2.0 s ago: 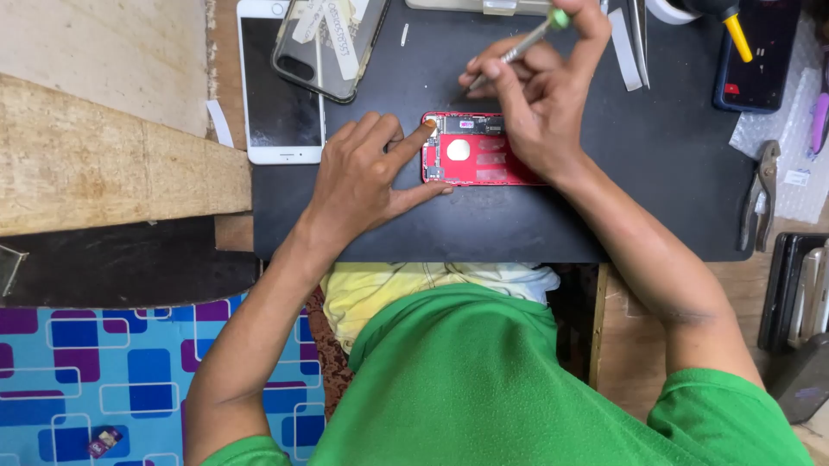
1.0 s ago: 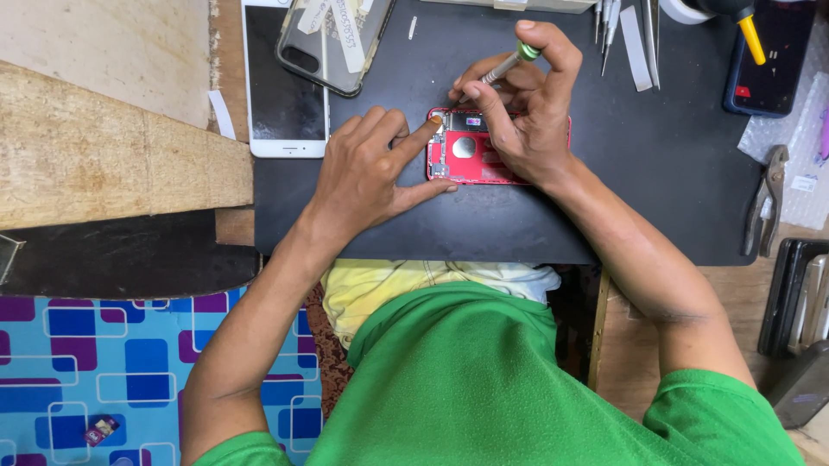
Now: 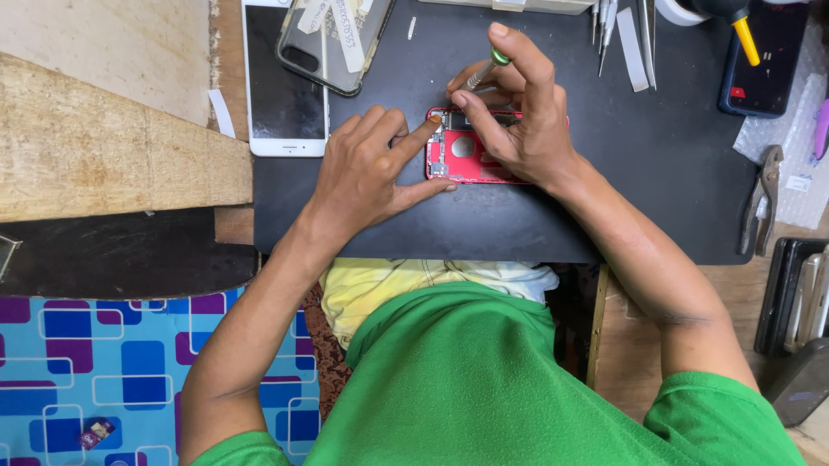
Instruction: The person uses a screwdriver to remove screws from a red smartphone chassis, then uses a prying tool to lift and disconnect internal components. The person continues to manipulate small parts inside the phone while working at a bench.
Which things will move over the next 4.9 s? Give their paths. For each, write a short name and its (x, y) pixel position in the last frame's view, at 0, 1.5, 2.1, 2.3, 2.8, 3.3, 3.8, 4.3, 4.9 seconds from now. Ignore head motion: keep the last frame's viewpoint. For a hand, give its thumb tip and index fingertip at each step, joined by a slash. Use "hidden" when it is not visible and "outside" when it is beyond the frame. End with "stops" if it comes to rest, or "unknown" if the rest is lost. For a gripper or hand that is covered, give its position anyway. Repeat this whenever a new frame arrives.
green-capped precision screwdriver: (479, 76) (466, 82) (465, 81) (464, 83) (465, 88) (465, 90) (499, 57) (688, 63) (627, 70)
right hand: (460, 94)/(499, 35) (458, 97)/(477, 44) (453, 93)/(475, 40) (450, 96)/(473, 45) (456, 99)/(473, 51) (452, 99)/(474, 58) (474, 81)/(526, 19) (686, 52)/(767, 22) (627, 63)/(742, 28)

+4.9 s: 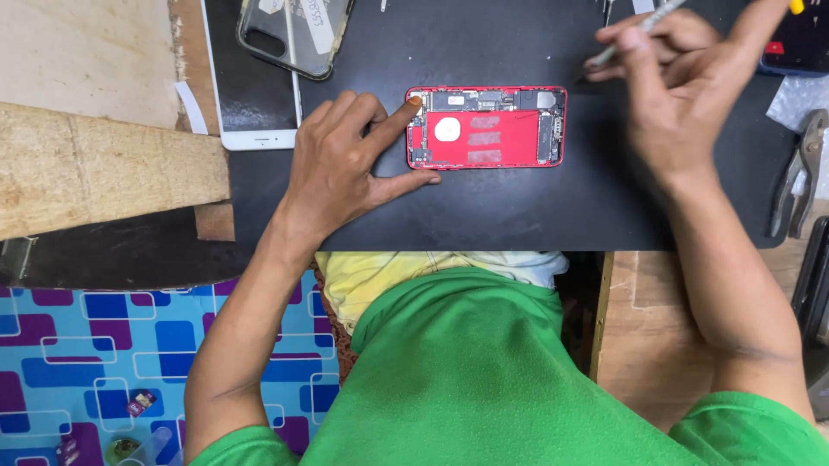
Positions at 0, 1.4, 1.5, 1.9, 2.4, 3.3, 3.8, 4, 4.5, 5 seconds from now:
green-capped precision screwdriver: (631, 35) (431, 63) (434, 61) outside outside (607, 13) (620, 9) (620, 8) (611, 13) (616, 9)
right hand: (631, 27)/outside (426, 79)/(443, 18) (426, 79)/(446, 18) outside outside (600, 11)/outside (607, 10)/outside (612, 3)/outside outside outside

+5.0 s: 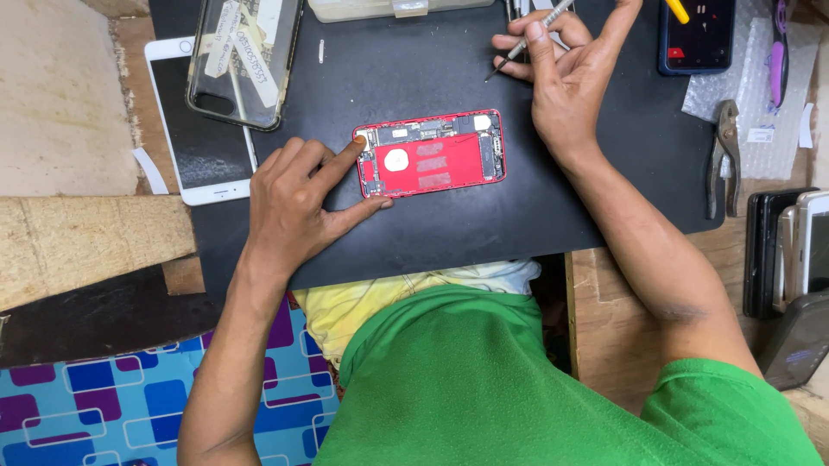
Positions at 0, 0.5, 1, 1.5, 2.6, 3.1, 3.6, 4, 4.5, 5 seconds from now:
green-capped precision screwdriver: (531, 34) (533, 33) (535, 35) (582, 23) (495, 105) (487, 104) (474, 113) (466, 117) (463, 123) (462, 123)
right hand: (534, 22)/outside (536, 21)/outside (537, 22)/outside (537, 33)/outside (477, 114)/(524, 71) (472, 114)/(518, 68) (470, 119)/(501, 78) (462, 123)/(489, 90) (456, 123)/(488, 92) (458, 119)/(495, 89)

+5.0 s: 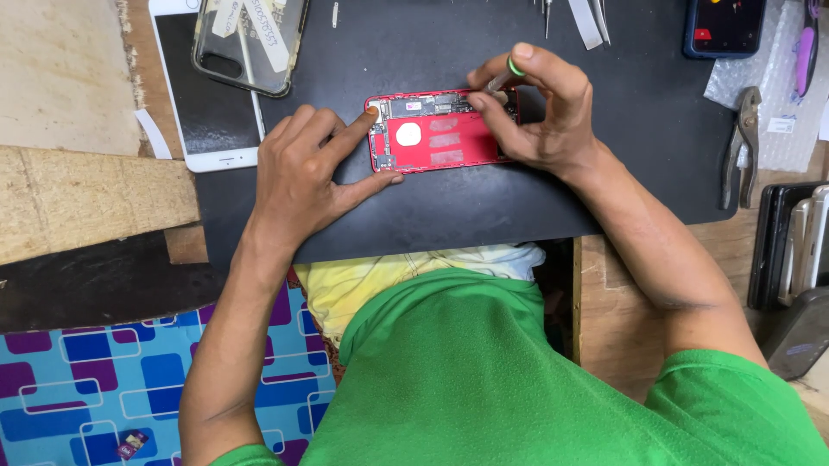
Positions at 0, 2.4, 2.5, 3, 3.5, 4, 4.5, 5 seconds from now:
green-capped precision screwdriver: (497, 82) (574, 12) stops
red-capped precision screwdriver: (548, 5) (548, 5) (556, 1) (511, 65) (345, 50) (345, 43) (348, 40) (352, 39)
right hand: (479, 90)/(524, 54) outside outside outside/(555, 9) (390, 32)/outside (393, 22)/outside (396, 22)/outside (404, 22)/outside

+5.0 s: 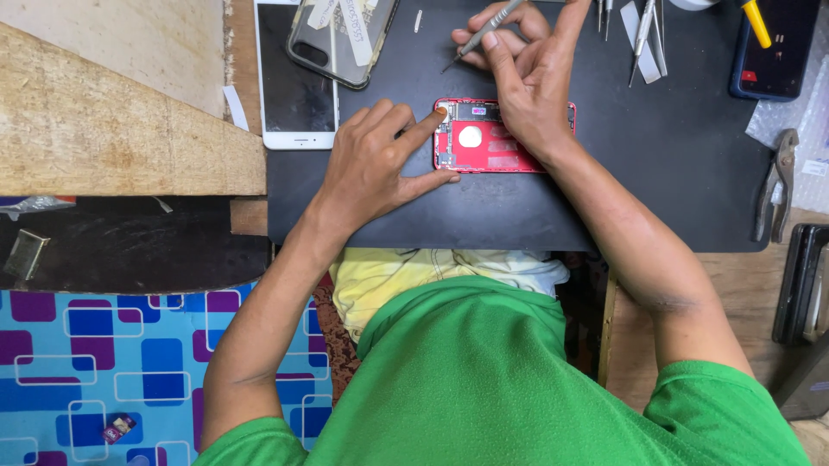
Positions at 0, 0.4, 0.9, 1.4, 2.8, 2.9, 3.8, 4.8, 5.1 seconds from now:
red-capped precision screwdriver: (487, 28) (495, 28) (493, 30) (508, 34) (464, 100) (458, 107) (460, 114) (642, 9) (600, 52)
right hand: (490, 30)/outside (486, 28)/outside (482, 29)/outside (496, 37)/outside (454, 110)/(486, 66) (444, 114)/(472, 80) (441, 116)/(469, 80) (631, 53)/(629, 17) (550, 44)/(554, 29)

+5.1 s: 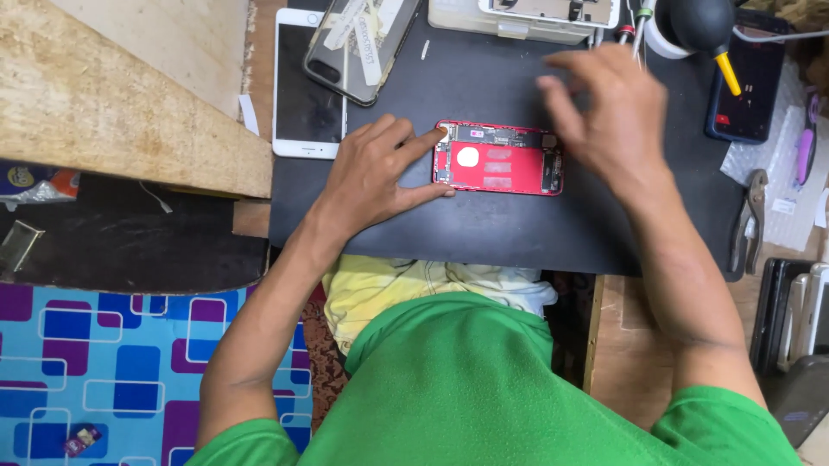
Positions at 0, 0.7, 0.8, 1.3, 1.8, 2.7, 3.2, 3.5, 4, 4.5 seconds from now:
small silver metal bracket: (425, 49) (425, 49) (425, 49) (425, 49) (415, 64) (436, 128) (450, 167) (448, 163) (454, 170) (454, 170)
right hand: (546, 77)/(549, 64) (412, 77)/(418, 47) (417, 73)/(427, 35) (418, 63)/(429, 38) (419, 74)/(419, 56) (455, 163)/(461, 157) (445, 170)/(453, 172) (454, 166)/(455, 168) (462, 173)/(470, 164) (464, 169)/(465, 160)

